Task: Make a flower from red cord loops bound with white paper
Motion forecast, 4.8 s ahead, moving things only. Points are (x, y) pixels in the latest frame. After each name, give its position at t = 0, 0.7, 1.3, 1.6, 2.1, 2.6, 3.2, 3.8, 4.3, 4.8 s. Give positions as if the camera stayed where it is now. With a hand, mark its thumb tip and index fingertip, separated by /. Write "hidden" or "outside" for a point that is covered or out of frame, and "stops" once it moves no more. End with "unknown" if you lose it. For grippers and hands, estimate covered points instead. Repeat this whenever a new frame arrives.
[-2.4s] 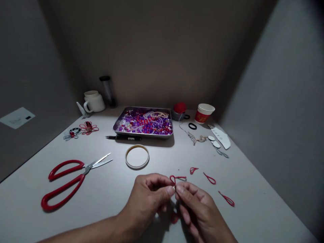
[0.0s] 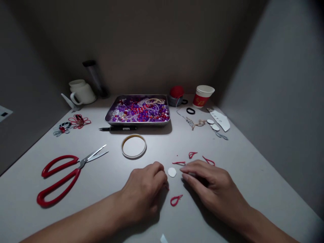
red cord loop: hidden (168, 177) hidden hidden hidden (169, 177) (166, 174) (164, 171) (163, 168) (155, 158)
red cord loop: (176, 200) (176, 200) (176, 200) (176, 200) (176, 200) (176, 200) (176, 200) (176, 200) (179, 192) (180, 169)
small white paper disc: (172, 172) (176, 177) (174, 177) (173, 178) (173, 179) (177, 176) (169, 174) (167, 171) (165, 168) (157, 157)
left hand: (162, 189)/(167, 188) (168, 177)/(165, 182) (172, 180)/(168, 183) (172, 180)/(167, 182) (172, 180)/(167, 183) (168, 170)/(169, 177) (166, 173)/(161, 181) (164, 170)/(159, 178) (163, 167)/(159, 175) (154, 158)/(153, 163)
right hand: (186, 174)/(178, 172) (176, 176)/(173, 172) (173, 179)/(166, 171) (173, 181)/(165, 173) (171, 181)/(166, 178) (175, 176)/(173, 175) (190, 165)/(184, 160) (185, 187)/(178, 184) (189, 189)/(190, 196) (185, 172)/(185, 178)

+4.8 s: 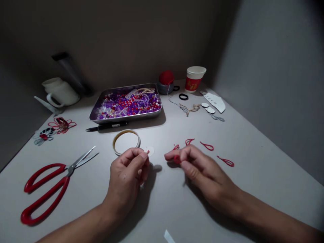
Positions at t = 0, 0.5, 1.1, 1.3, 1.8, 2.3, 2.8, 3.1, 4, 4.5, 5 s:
red cord loop: (147, 153) (145, 148) (162, 168) hidden hidden hidden (158, 161) (159, 165) (162, 178) (164, 188) (159, 182)
red cord loop: (177, 159) (164, 242) (169, 180) (167, 181) (155, 165) (163, 176) (159, 172) (160, 168) (176, 175) (179, 182) (177, 184)
small white paper disc: (150, 151) (147, 147) (164, 165) (168, 167) (153, 152) (160, 160) (159, 159) (158, 157) (164, 178) (166, 188) (168, 188)
left hand: (146, 152)/(146, 158) (145, 149)/(144, 155) (160, 165)/(159, 176) (164, 171)/(163, 177) (152, 154)/(150, 158) (160, 162)/(158, 172) (160, 159)/(160, 168) (158, 158)/(158, 165) (164, 175)/(160, 176) (166, 185)/(167, 171) (166, 188)/(167, 169)
right hand: (182, 163)/(182, 168) (168, 217)/(176, 224) (179, 184)/(178, 186) (171, 183)/(172, 189) outside (203, 217)/(205, 218) (156, 173)/(163, 175) (155, 176)/(158, 163) (172, 176)/(171, 173) (172, 189)/(165, 174) (172, 184)/(174, 191)

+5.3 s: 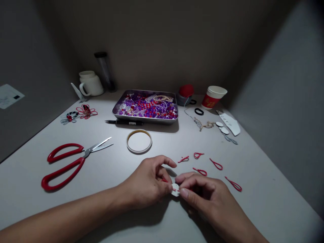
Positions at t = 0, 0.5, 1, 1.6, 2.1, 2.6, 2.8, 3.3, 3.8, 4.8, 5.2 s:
red cord loop: (166, 182) (167, 183) (167, 185) (168, 184) (165, 180) (169, 181) (173, 180) (166, 179) (172, 169) (183, 181) (184, 186)
red cord loop: (179, 191) (178, 193) (190, 192) (192, 189) (188, 188) (184, 189) (186, 185) (181, 191) (183, 180) (180, 206) (180, 213)
small white paper disc: (175, 190) (176, 191) (177, 192) (179, 191) (178, 189) (181, 189) (183, 186) (178, 189) (179, 177) (179, 191) (179, 197)
left hand: (177, 190)/(176, 169) (179, 191)/(177, 169) (179, 193)/(180, 171) (178, 191)/(175, 196) (180, 187)/(173, 192) (185, 189)/(183, 190) (188, 191)/(182, 193) (181, 187)/(174, 190) (182, 184)/(177, 188) (176, 191)/(173, 197) (176, 198)/(173, 203)
right hand: (178, 189)/(180, 197) (177, 190)/(183, 202) (180, 190)/(201, 189) (180, 188)/(201, 187) (186, 185)/(176, 183) (181, 185)/(184, 189) (181, 182)/(186, 188) (180, 186)/(181, 195) (181, 175)/(181, 185) (179, 190)/(184, 198) (179, 197)/(184, 204)

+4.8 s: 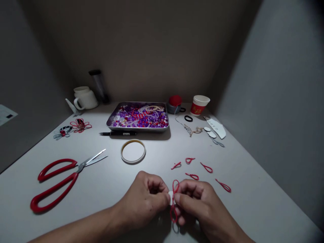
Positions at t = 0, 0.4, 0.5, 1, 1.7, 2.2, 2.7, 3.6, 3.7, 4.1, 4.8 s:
red cord loop: (176, 187) (176, 192) (176, 194) (181, 186) (182, 179) (178, 197) (165, 182) hidden hidden hidden hidden
red cord loop: (174, 213) (173, 220) (172, 221) (172, 214) hidden hidden hidden (185, 204) (178, 192) (178, 192) (181, 186)
small white paper disc: (172, 198) (172, 204) (171, 206) (172, 199) (174, 190) (184, 210) (179, 200) (177, 199) (174, 190) (175, 192) (178, 187)
left hand: (169, 197)/(167, 205) (170, 205)/(167, 210) (170, 205)/(167, 211) (170, 199)/(167, 205) (174, 191)/(167, 201) (179, 203)/(175, 189) (161, 181)/(169, 185) (173, 194)/(171, 203) (170, 188)/(168, 198) (173, 191)/(169, 204) (173, 185)/(173, 189)
right hand: (171, 196)/(177, 204) (172, 203)/(177, 209) (172, 205)/(177, 211) (173, 191)/(171, 202) (172, 194)/(172, 183) (179, 211)/(175, 217) (177, 205)/(166, 182) (176, 190)/(168, 181) (177, 188)/(171, 183) (176, 193)/(180, 194) (179, 189)/(182, 196)

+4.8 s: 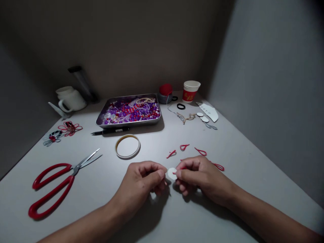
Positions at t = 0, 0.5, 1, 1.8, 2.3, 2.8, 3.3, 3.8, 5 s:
red cord loop: hidden (166, 177) (169, 178) hidden hidden hidden (171, 183) hidden (186, 212)
red cord loop: (175, 173) (174, 176) (174, 175) (175, 178) (175, 180) (175, 182) (176, 183) (180, 172) (178, 181)
small white paper disc: (172, 174) (171, 176) (171, 175) (171, 178) (170, 180) (174, 180) (173, 183) (174, 179) (180, 197)
left hand: (167, 174)/(168, 177) (170, 175)/(164, 175) (168, 173)/(166, 182) (170, 174)/(163, 184) (168, 177)/(167, 188) (173, 175)/(173, 191) (173, 183)/(168, 191) (176, 180)/(172, 188) (178, 193)/(172, 202)
right hand: (173, 176)/(177, 182) (172, 177)/(174, 181) (173, 179)/(174, 182) (172, 179)/(174, 185) (177, 182)/(173, 188) (176, 179)/(176, 185) (176, 179)/(174, 191) (177, 181)/(177, 181) (175, 184)/(178, 194)

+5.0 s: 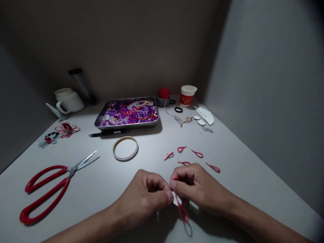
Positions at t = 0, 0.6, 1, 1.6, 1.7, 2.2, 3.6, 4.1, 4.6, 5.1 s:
red cord loop: (183, 213) (166, 189) (165, 198) (164, 199) (165, 200) (166, 203) (169, 204) (167, 202) (167, 204) (170, 201)
red cord loop: (175, 182) (156, 169) (160, 175) (162, 175) (163, 176) (164, 178) (164, 182) (160, 176) stops
small white paper disc: (177, 198) (161, 179) (163, 187) (164, 187) (165, 188) (166, 190) (166, 193) (164, 188) (165, 190) (166, 187)
red cord loop: (169, 156) (167, 157) (174, 164) (170, 187) (170, 186) hidden (176, 188) (166, 188) (173, 187) hidden
left hand: (175, 194)/(169, 203) (159, 177)/(155, 186) (163, 183)/(159, 188) (163, 186)/(160, 189) (163, 187)/(160, 191) (163, 188)/(161, 192) (166, 193)/(163, 202) (166, 189)/(162, 196) (167, 189)/(161, 197) (169, 188)/(166, 200)
right hand: (172, 185)/(175, 195) (173, 157)/(166, 158) (174, 163)/(175, 170) (170, 187)/(177, 193) (170, 189)/(176, 194) (172, 191)/(174, 195) (170, 194)/(185, 186) (165, 188)/(167, 176) (169, 172)/(167, 180) (163, 183)/(172, 196)

